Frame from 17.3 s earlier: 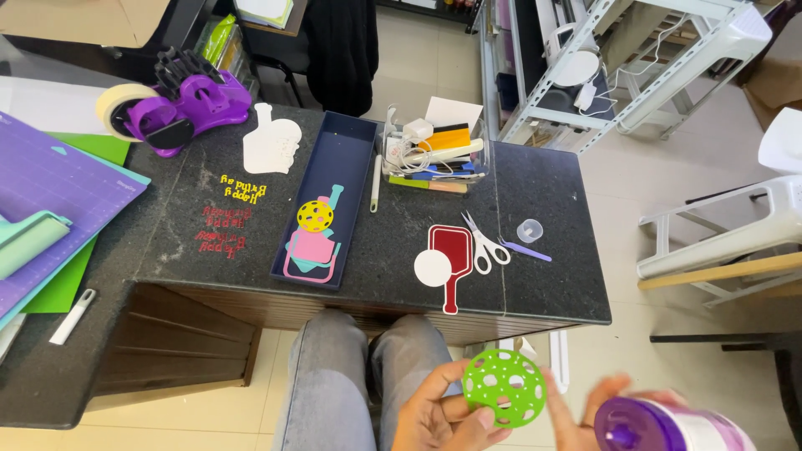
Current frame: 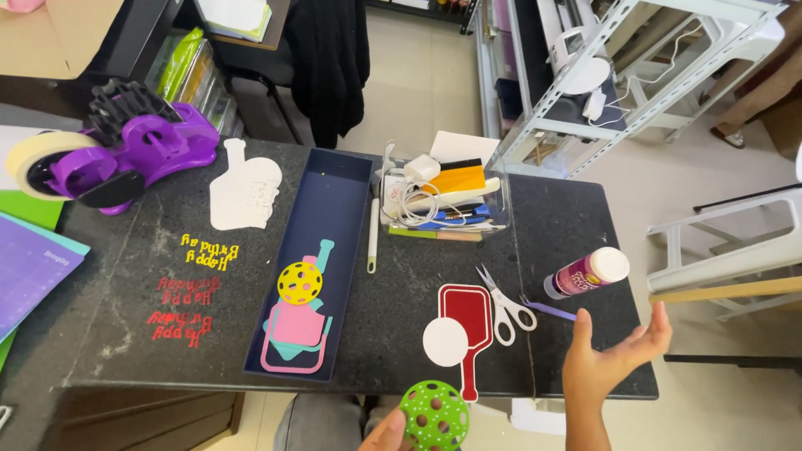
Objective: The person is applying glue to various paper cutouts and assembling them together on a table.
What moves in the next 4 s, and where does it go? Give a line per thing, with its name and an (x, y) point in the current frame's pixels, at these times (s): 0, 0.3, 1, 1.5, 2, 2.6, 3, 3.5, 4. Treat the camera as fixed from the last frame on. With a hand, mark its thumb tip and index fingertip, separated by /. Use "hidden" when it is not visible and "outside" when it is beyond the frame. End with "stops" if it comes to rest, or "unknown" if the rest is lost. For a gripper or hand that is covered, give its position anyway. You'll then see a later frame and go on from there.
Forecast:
green perforated ball cutout: (434, 416) (455, 423) (491, 438) (450, 342) (442, 330) stops
left hand: (398, 411)/(429, 400) (422, 412)/(454, 407) (457, 431)/(472, 414) (414, 380)/(416, 362) (425, 346)/(423, 330) (429, 338)/(425, 327) (429, 339)/(425, 326) (427, 336)/(425, 326) (435, 339)/(429, 316)
right hand: (588, 313)/(658, 309) (560, 391)/(587, 361) (483, 428)/(482, 398) (443, 364)/(451, 325) (434, 347)/(442, 325) (432, 345)/(441, 323) (432, 347)/(442, 322) (432, 347)/(441, 321) (478, 328)/(477, 320)

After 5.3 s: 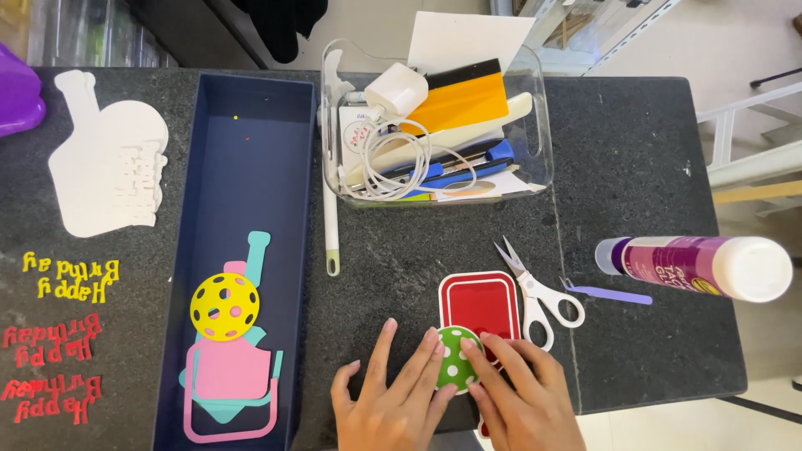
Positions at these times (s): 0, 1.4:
left hand: (450, 377)/(442, 347) (468, 431)/(453, 358)

